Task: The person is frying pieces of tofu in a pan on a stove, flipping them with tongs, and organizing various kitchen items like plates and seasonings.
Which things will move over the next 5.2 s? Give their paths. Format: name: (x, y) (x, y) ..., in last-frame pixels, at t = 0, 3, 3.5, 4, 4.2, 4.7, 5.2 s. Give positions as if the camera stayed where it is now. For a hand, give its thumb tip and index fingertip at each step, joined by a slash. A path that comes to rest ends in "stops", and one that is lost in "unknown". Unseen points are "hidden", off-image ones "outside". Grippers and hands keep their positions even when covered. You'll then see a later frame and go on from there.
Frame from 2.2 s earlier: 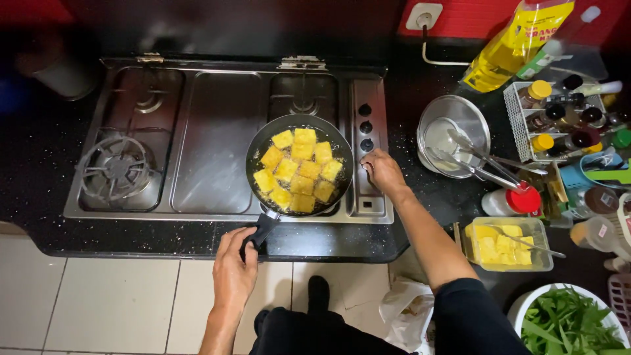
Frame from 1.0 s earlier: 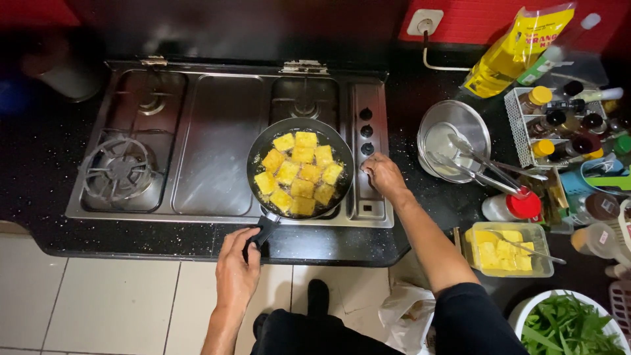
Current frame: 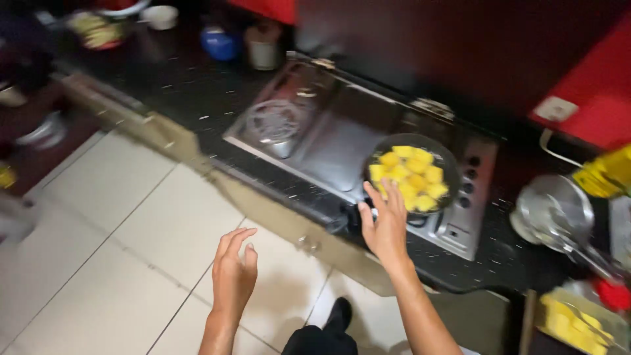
right hand: (363, 206)/(368, 185) outside outside outside outside outside outside

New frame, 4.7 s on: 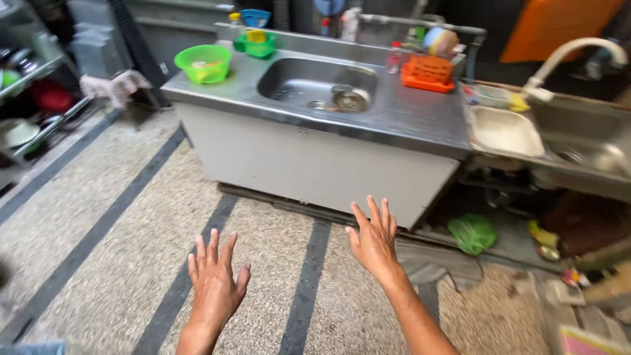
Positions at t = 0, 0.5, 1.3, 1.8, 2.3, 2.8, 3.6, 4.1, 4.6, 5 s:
left hand: (246, 267)/(231, 234) (123, 156)/(93, 138) outside outside outside outside outside outside outside outside
right hand: (348, 231)/(354, 205) (198, 118)/(197, 93) (48, 72)/(46, 55) outside outside outside outside outside outside outside

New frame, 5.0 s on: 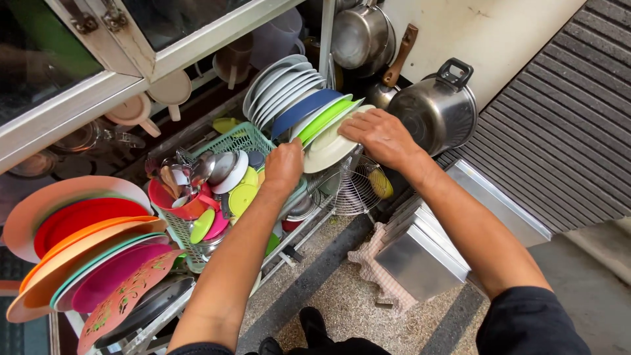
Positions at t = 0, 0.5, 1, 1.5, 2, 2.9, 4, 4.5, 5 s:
cream ceramic plate: (334, 143) (390, 121) (365, 193) (94, 307) outside (38, 324) outside outside outside
light orange plastic plate: (84, 262) (84, 262) (84, 262) (94, 267) (103, 272) hidden (109, 316) stops
lime green plate: (324, 118) (327, 122) (327, 139) stops
left hand: (302, 152)/(298, 151) (300, 158)/(294, 152) (315, 211)/(328, 203) outside/(45, 353) outside outside outside outside outside
right hand: (361, 138)/(341, 128) (436, 130)/(415, 113) (393, 207)/(389, 188) (206, 239)/(185, 224) (159, 250)/(136, 249) (267, 290)/(253, 281) outside outside outside

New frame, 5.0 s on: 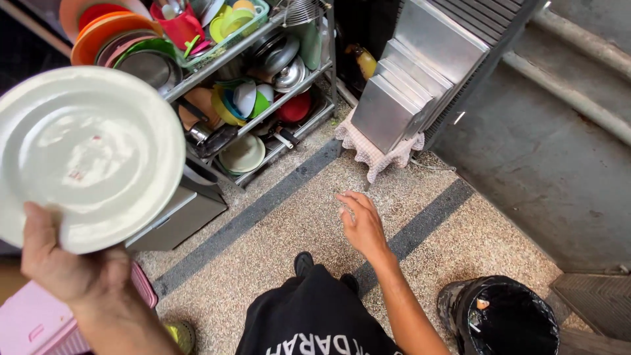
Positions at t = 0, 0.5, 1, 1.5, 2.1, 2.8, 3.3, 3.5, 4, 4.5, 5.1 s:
cream ceramic plate: (85, 158) (113, 134) (260, 79) (341, 55) (481, 303) outside hidden hidden hidden hidden hidden
left hand: (20, 206)/(46, 169) (71, 173)/(82, 141) (231, 87)/(233, 77) (315, 44)/(328, 40) (472, 266)/(486, 263) outside unknown
right hand: (342, 212)/(338, 195) (363, 204)/(360, 189) (403, 178)/(407, 163) (408, 170)/(424, 156) outside outside unknown

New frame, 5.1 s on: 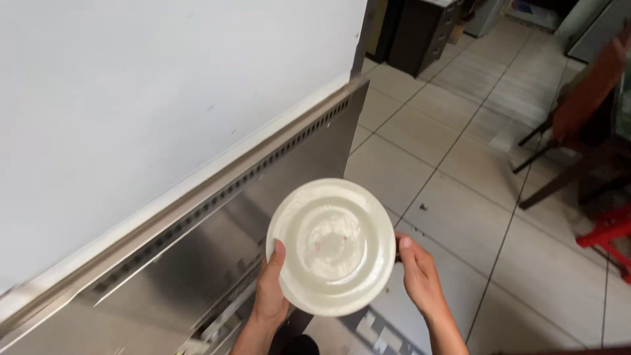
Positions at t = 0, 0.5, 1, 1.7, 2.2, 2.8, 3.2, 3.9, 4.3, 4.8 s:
cream ceramic plate: (331, 247) (428, 95) (446, 37) outside outside outside outside outside outside outside
left hand: (277, 243)/(296, 229) (380, 114)/(382, 124) (412, 61)/(402, 77) (388, 18)/(388, 29) (370, 8)/(370, 14) outside outside outside outside outside
right hand: (404, 239)/(384, 234) (454, 148)/(437, 152) (465, 88)/(452, 95) (421, 17)/(417, 27) outside/(404, 2) outside outside outside/(386, 2) outside outside

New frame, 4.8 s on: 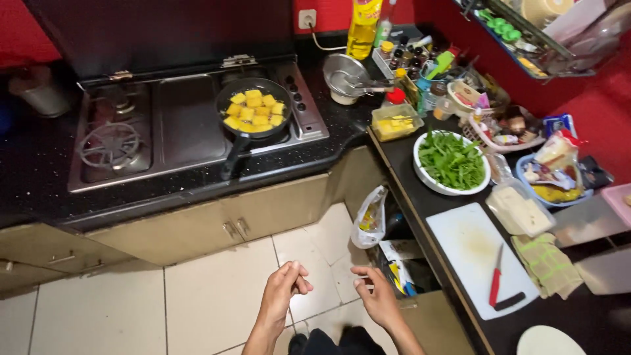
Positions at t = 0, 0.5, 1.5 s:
left hand: (297, 264)/(306, 276) (277, 227)/(285, 228) (234, 146)/(233, 145)
right hand: (357, 281)/(355, 270) (348, 244)/(345, 238) (332, 144)/(330, 141)

